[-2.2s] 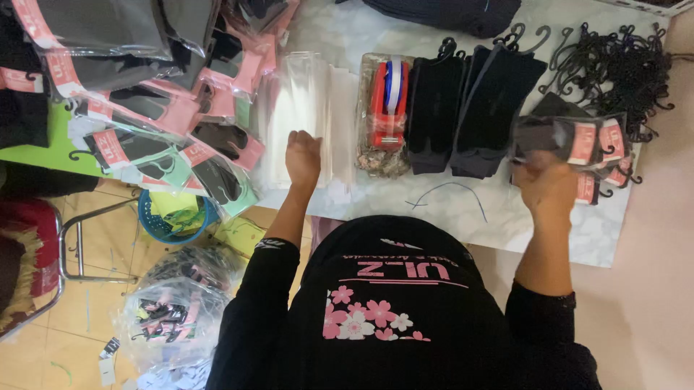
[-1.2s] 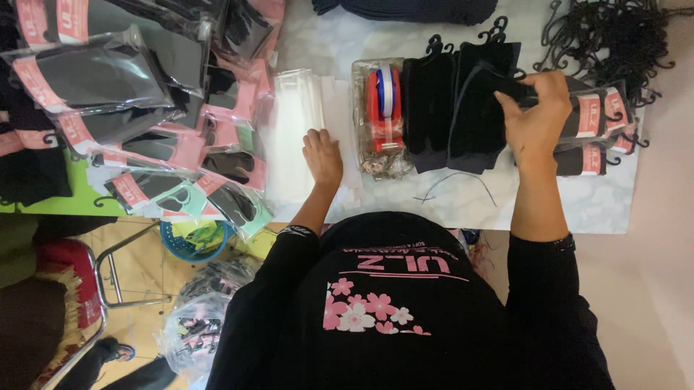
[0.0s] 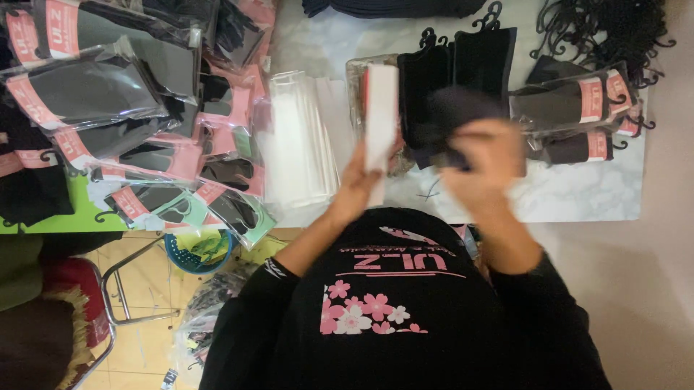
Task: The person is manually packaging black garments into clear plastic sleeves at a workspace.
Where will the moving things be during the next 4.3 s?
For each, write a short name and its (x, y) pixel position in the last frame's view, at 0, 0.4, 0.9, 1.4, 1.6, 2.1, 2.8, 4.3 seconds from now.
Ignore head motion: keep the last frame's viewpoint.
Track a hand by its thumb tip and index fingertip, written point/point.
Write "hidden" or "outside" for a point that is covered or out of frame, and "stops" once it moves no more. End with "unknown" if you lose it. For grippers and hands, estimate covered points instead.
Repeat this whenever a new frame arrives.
black socks with hook: (468, 125) (376, 166) (379, 164) (380, 177) (382, 188) (365, 188) (368, 191) (379, 182)
pink floral paper label: (381, 125) (365, 126) (373, 120) (376, 168) (380, 177) (361, 187) (362, 191) (369, 159)
left hand: (387, 171)/(377, 132) (363, 152)/(349, 147) (364, 154)/(367, 142) (373, 176)/(370, 142) (378, 186)/(374, 151) (361, 179)/(360, 172) (355, 187)/(354, 185) (282, 168)/(275, 172)
right hand: (452, 150)/(453, 147) (379, 189)/(361, 190) (380, 196)/(374, 196) (375, 183)/(385, 188) (387, 141)/(390, 142) (378, 185)/(363, 180) (389, 136)/(389, 131) (374, 160)/(382, 143)

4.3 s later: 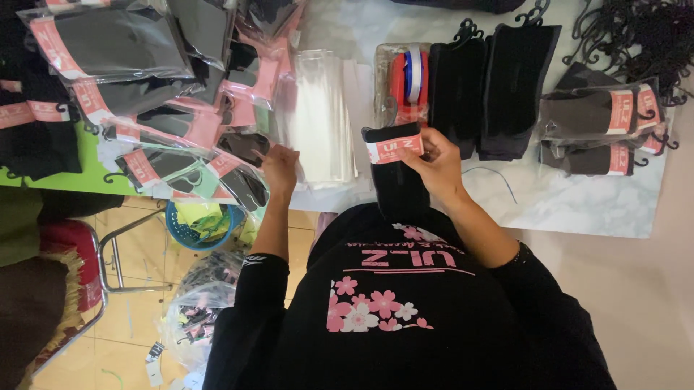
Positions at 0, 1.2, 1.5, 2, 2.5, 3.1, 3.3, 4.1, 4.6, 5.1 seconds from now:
black socks with hook: (398, 173) (395, 165) (431, 152) (430, 162) (400, 160) (383, 127) (383, 129) (413, 111) (381, 184) (387, 181)
pink floral paper label: (394, 148) (392, 147) (430, 134) (421, 142) (398, 141) hidden hidden hidden (380, 150) (383, 152)
clear plastic sleeve: (284, 135) (334, 161) (315, 112) (337, 112) (392, 64) (404, 178) (394, 188) (411, 148) (381, 184) (387, 181)
left hand: (298, 151)/(290, 154) (371, 169)/(367, 159) (313, 94)/(317, 88) (343, 97)/(346, 93) (405, 146)/(406, 118) (387, 174)/(401, 138) (409, 168)/(412, 97) (409, 217)/(451, 168) (383, 124)/(381, 120) (383, 119)/(385, 111)
right hand: (399, 150)/(408, 133) (395, 147)/(401, 133) (441, 132)/(457, 94) (430, 139)/(444, 102) (403, 142)/(417, 107) (421, 203)/(398, 158) (395, 170)/(393, 170) (422, 104)/(426, 114) (391, 144)/(386, 119) (394, 112)/(394, 105)

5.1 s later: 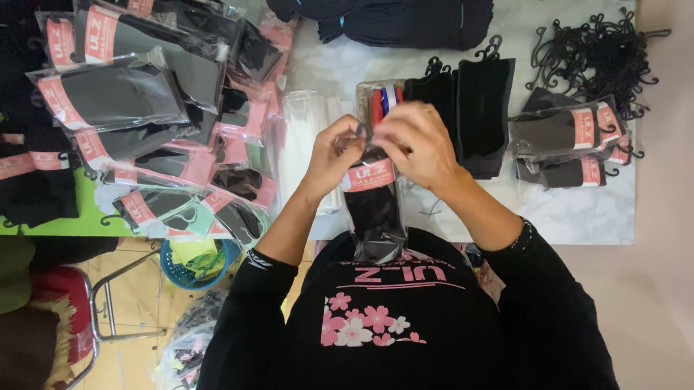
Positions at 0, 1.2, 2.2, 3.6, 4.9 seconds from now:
black socks with hook: (374, 202) (376, 195) (366, 187) hidden (552, 75)
pink floral paper label: (370, 175) (385, 236) (374, 225) (591, 73) (591, 73)
clear plastic sleeve: (374, 202) (376, 195) (366, 185) hidden (552, 75)
black socks with hook: (483, 116) (483, 116) (483, 116) (535, 76) (397, 186)
pink floral paper label: hidden hidden hidden (339, 130) (392, 188)
left hand: (366, 144)/(368, 138) (345, 159)/(366, 147) (352, 170)/(359, 140) (348, 157)/(331, 129) (390, 203)/(394, 181)
right hand: (375, 137)/(375, 131) (386, 156)/(386, 151) (392, 170)/(391, 173) (569, 96)/(603, 81) (389, 155)/(397, 156)

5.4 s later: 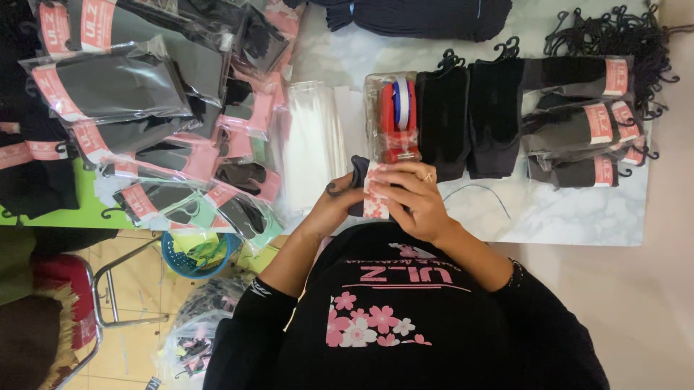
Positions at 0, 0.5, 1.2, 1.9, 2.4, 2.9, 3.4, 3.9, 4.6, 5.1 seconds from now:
black socks with hook: (374, 190) (376, 195) (372, 188) (391, 178) (394, 190) (397, 183) (422, 191) (392, 199) (402, 188) (380, 150)
pink floral paper label: (375, 192) (371, 196) (370, 188) (393, 164) (390, 171) (396, 167) (418, 177) (388, 191) (404, 179) (391, 208)
clear plastic sleeve: hidden hidden hidden hidden (275, 153) (323, 183) (340, 175) (327, 146) (383, 135) (402, 218)
left hand: (372, 190)/(378, 179) (364, 196)/(361, 197) (363, 188)/(359, 194) (287, 172)/(271, 170) (284, 170)/(271, 181) (342, 166)/(343, 167) (349, 167)/(349, 169) (336, 127)/(329, 130) (396, 199)/(391, 152) (385, 206)/(395, 182)
right hand: (384, 192)/(368, 187) (403, 148)/(411, 146) (368, 199)/(385, 195) (395, 166)/(399, 162) (391, 173)/(397, 162) (403, 164)/(406, 158) (424, 175)/(441, 137) (392, 188)/(401, 155) (402, 174)/(405, 163) (426, 234)/(403, 200)

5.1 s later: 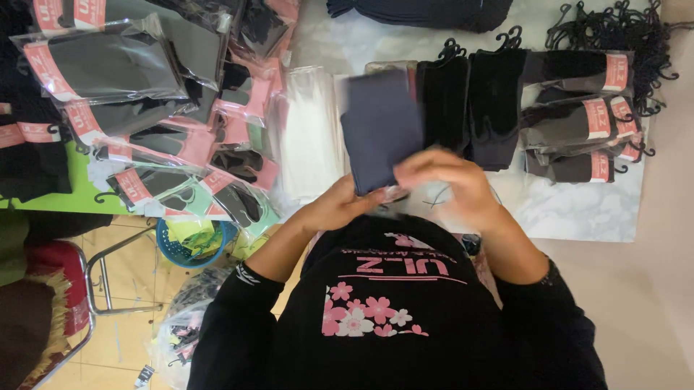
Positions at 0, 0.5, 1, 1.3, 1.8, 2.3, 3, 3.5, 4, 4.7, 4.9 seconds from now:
black socks with hook: (382, 135) (398, 135) (391, 149) (377, 196) (379, 198) (366, 166) (340, 176) (396, 183) (386, 180) (376, 174) (393, 186)
pink floral paper label: (390, 195) (385, 181) (379, 168) (377, 161) (379, 174) (348, 136) (308, 133) (414, 215) (398, 212) (390, 210) (401, 220)
clear plastic sleeve: (401, 206) (393, 166) (390, 154) (377, 196) (379, 198) (366, 166) (343, 179) (396, 178) (387, 174) (376, 169) (393, 182)
left hand: (384, 194)/(395, 170) (397, 149)/(389, 96) (337, 145)/(390, 171) (371, 145)/(373, 135) (371, 131)/(373, 119) (316, 91)/(321, 95) (270, 93)/(275, 98) (380, 151)/(384, 151) (358, 152)/(370, 148) (358, 156)/(360, 146) (384, 170)/(389, 131)
right hand: (425, 220)/(403, 188) (410, 152)/(401, 165) (377, 200)/(387, 189) (374, 201)/(371, 188) (388, 136)/(389, 139) (390, 182)/(393, 162) (388, 207)/(377, 211) (393, 163)/(399, 122) (410, 122)/(405, 123) (398, 159)/(396, 161) (392, 165)/(415, 116)

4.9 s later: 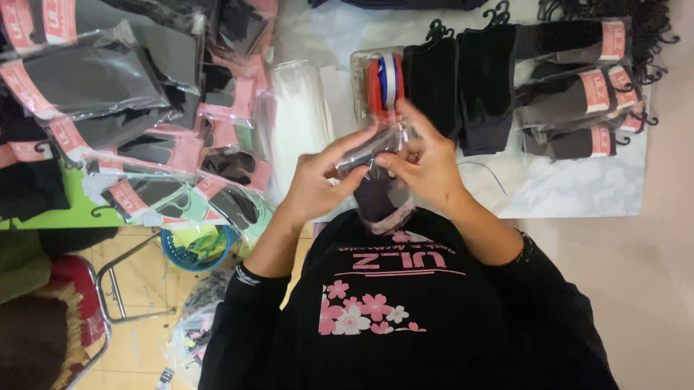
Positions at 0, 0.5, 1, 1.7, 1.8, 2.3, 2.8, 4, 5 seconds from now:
black socks with hook: (381, 184) (603, 44) (568, 47) stops
pink floral paper label: (390, 220) (650, 27) (606, 37) stops
clear plastic sleeve: (381, 181) (603, 44) (568, 47) stops
black socks with hook: (430, 85) (430, 85) (436, 101) (452, 116) (467, 114) (450, 148) (389, 159) (377, 192) (342, 174)
pink floral paper label: hidden hidden (336, 114) (338, 115) (326, 121) (405, 204) (387, 116) (373, 191) (347, 173)
left hand: (371, 168)/(372, 128) (352, 135)/(327, 130) (351, 141)/(325, 128) (340, 133)/(336, 123) (332, 131)/(333, 134) (415, 191)/(412, 143) (375, 151)/(379, 134) (366, 188)/(368, 175) (342, 169)/(340, 159)
right hand: (381, 160)/(401, 108) (549, 98)/(597, 64) (438, 76)/(452, 50) (457, 92)/(473, 79) (473, 92)/(486, 68) (408, 167)/(408, 157) (388, 182)/(384, 186) (397, 125)/(401, 120) (350, 201)/(362, 174)

